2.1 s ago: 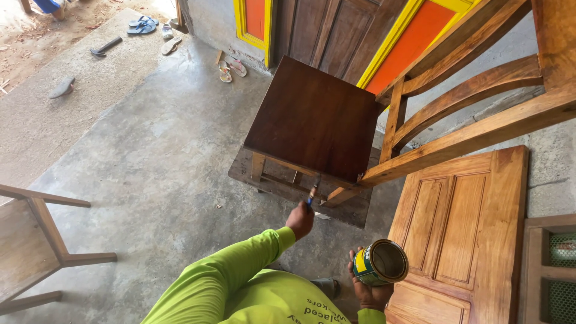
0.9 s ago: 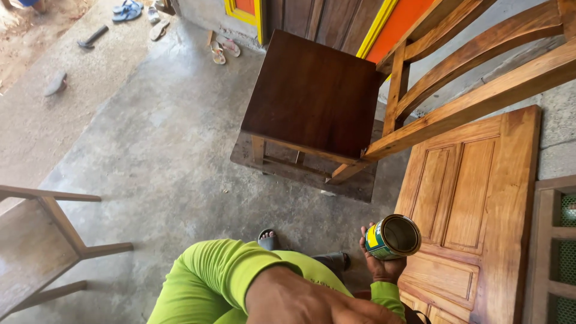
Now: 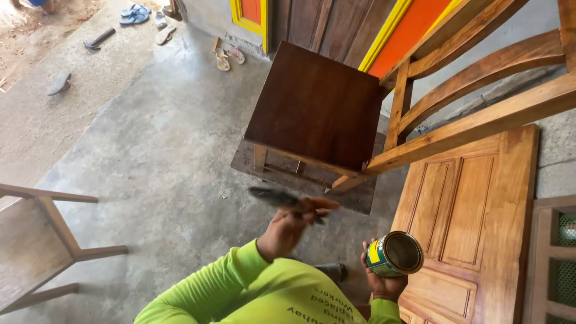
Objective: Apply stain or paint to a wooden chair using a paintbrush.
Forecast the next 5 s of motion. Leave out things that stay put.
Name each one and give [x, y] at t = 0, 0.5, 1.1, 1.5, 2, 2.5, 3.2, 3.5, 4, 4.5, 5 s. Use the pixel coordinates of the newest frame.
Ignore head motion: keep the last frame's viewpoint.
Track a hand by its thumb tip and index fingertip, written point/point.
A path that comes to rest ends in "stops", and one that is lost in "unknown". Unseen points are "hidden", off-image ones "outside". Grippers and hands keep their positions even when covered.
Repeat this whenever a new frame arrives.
blue-handled paintbrush: [288, 202] [261, 172] [270, 168] [282, 171] [289, 172] [276, 170] [259, 164] [267, 171] [307, 191] [267, 173] [315, 185]
left hand: [308, 216]/[324, 204] [267, 184]/[267, 189] [276, 178]/[276, 187] [284, 180]/[284, 187] [291, 181]/[291, 189] [274, 182]/[274, 186] [259, 173]/[266, 175] [268, 181]/[276, 185] [301, 193]/[304, 201] [271, 185]/[278, 186] [311, 194]/[313, 202]

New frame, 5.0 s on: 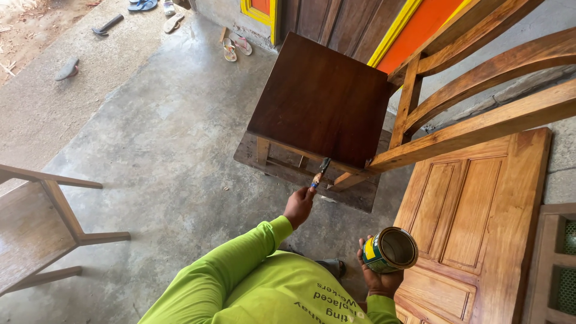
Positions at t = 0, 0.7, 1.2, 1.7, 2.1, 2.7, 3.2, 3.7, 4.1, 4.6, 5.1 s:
blue-handled paintbrush: [317, 178] [300, 168] [266, 152] [268, 160] [305, 167] [273, 152] [287, 160] [309, 172] [254, 154] [292, 170] [272, 165]
left hand: [312, 187]/[314, 195] [297, 178]/[303, 184] [266, 162]/[275, 168] [271, 169]/[278, 176] [300, 175]/[303, 185] [274, 159]/[282, 167] [288, 168]/[290, 179] [306, 180]/[304, 187] [256, 165]/[261, 171] [294, 180]/[300, 186] [269, 174]/[273, 180]

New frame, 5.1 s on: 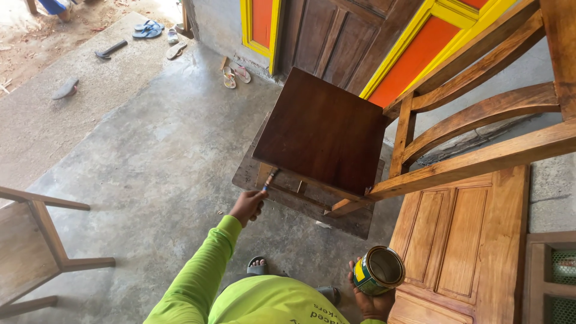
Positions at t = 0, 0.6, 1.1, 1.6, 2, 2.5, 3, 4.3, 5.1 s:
blue-handled paintbrush: [268, 183] [298, 193] [268, 176] [268, 178] [266, 173] [266, 184] [266, 177] [261, 173] [323, 202]
open green and yellow stain can: [378, 271] [375, 267] [382, 266] [385, 267] [384, 268] [393, 265] [387, 264] [376, 255] [369, 252]
left hand: [265, 192]/[268, 198] [297, 201]/[302, 209] [266, 185]/[269, 192] [267, 184]/[268, 190] [262, 182]/[265, 193] [264, 191]/[263, 198] [264, 186]/[262, 193] [263, 187]/[261, 184] [317, 214]/[313, 215]
right hand: [394, 272]/[373, 255] [387, 266]/[367, 253] [395, 265]/[374, 250] [397, 262]/[377, 250] [396, 264]/[375, 254] [406, 262]/[384, 249] [402, 265]/[380, 253] [388, 253]/[368, 240] [383, 250]/[361, 238]

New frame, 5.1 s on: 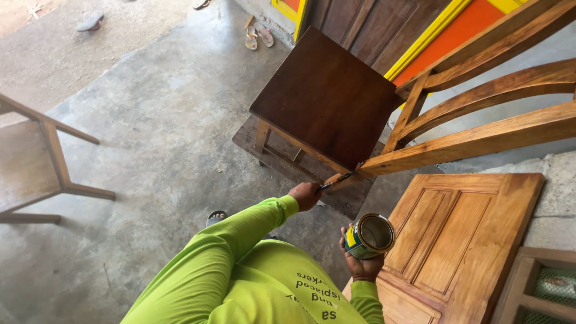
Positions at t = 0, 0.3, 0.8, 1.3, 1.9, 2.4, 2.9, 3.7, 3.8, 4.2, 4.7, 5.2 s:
blue-handled paintbrush: [331, 182] [322, 174] [343, 177] [300, 157] [273, 142] [277, 146] [270, 159] [274, 168] [276, 160] [281, 149] [284, 136] [282, 141]
open green and yellow stain can: [369, 237] [372, 245] [369, 254] [369, 249] [368, 243] [369, 248] [366, 239] [362, 239] [362, 239] [364, 243] [362, 244] [360, 247]
left hand: [323, 192]/[318, 193] [315, 182]/[310, 184] [332, 186]/[328, 183] [296, 167]/[293, 166] [275, 158]/[270, 158] [273, 159]/[270, 156] [269, 170]/[266, 172] [271, 176]/[270, 182] [271, 171]/[271, 172] [277, 158]/[277, 162] [278, 145]/[277, 150] [278, 148]/[276, 151]
right hand: [383, 237]/[363, 222] [384, 247]/[367, 230] [380, 257]/[365, 237] [381, 253]/[367, 233] [379, 247]/[365, 228] [382, 249]/[369, 230] [379, 241]/[362, 223] [377, 241]/[361, 225] [376, 242]/[361, 224] [378, 247]/[363, 228] [374, 249]/[359, 230] [373, 249]/[359, 231]

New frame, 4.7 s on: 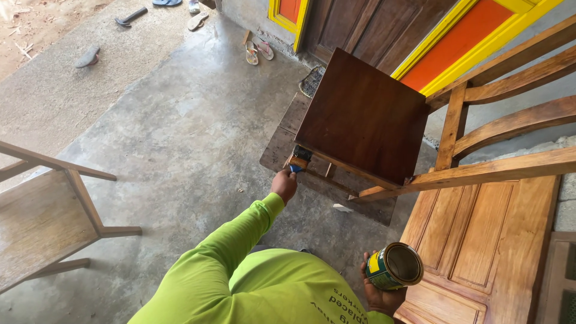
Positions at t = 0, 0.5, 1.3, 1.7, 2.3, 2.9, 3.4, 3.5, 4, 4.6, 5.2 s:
blue-handled paintbrush: [298, 162] [297, 167] [286, 172] [283, 172] [291, 164] [288, 172] [300, 168] [299, 168] [293, 172] [299, 164] [289, 171]
left hand: [294, 172]/[292, 177] [293, 175]/[291, 178] [283, 181]/[280, 183] [282, 178]/[279, 183] [288, 173]/[286, 176] [287, 179]/[283, 183] [296, 177]/[293, 183] [295, 178]/[292, 182] [292, 178]/[287, 180] [297, 176]/[294, 181] [287, 180]/[283, 182]
right hand: [408, 271]/[388, 251] [407, 272]/[388, 253] [410, 279]/[391, 263] [410, 277]/[390, 258] [408, 272]/[388, 254] [408, 275]/[389, 257] [408, 270]/[387, 252] [407, 268]/[388, 251] [411, 272]/[391, 255] stops

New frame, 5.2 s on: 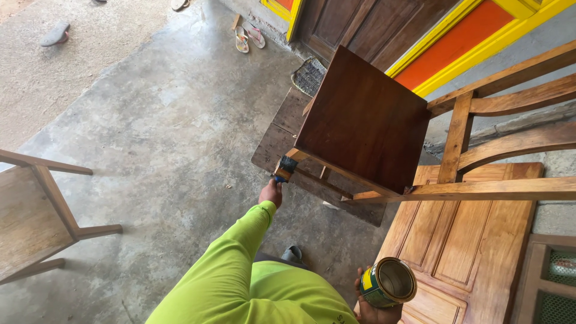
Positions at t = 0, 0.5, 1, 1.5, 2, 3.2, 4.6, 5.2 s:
blue-handled paintbrush: [283, 173] [277, 173] [282, 174] [283, 181] [274, 176] [301, 177] [340, 211] [369, 216]
open green and yellow stain can: [388, 283] [393, 280] [390, 275] [388, 271] [395, 277] [389, 269] [405, 275] [411, 276]
left hand: [281, 182]/[276, 184] [276, 185]/[274, 185] [281, 185]/[279, 187] [280, 189]/[278, 191] [272, 184]/[269, 187] [298, 188]/[294, 188] [332, 226]/[324, 223] [359, 231]/[356, 230]
right hand: [403, 283]/[383, 266] [408, 279]/[387, 264] [404, 278]/[386, 261] [404, 272]/[382, 255] [412, 281]/[391, 262] [406, 271]/[385, 253] [421, 279]/[404, 258] [426, 278]/[409, 258]

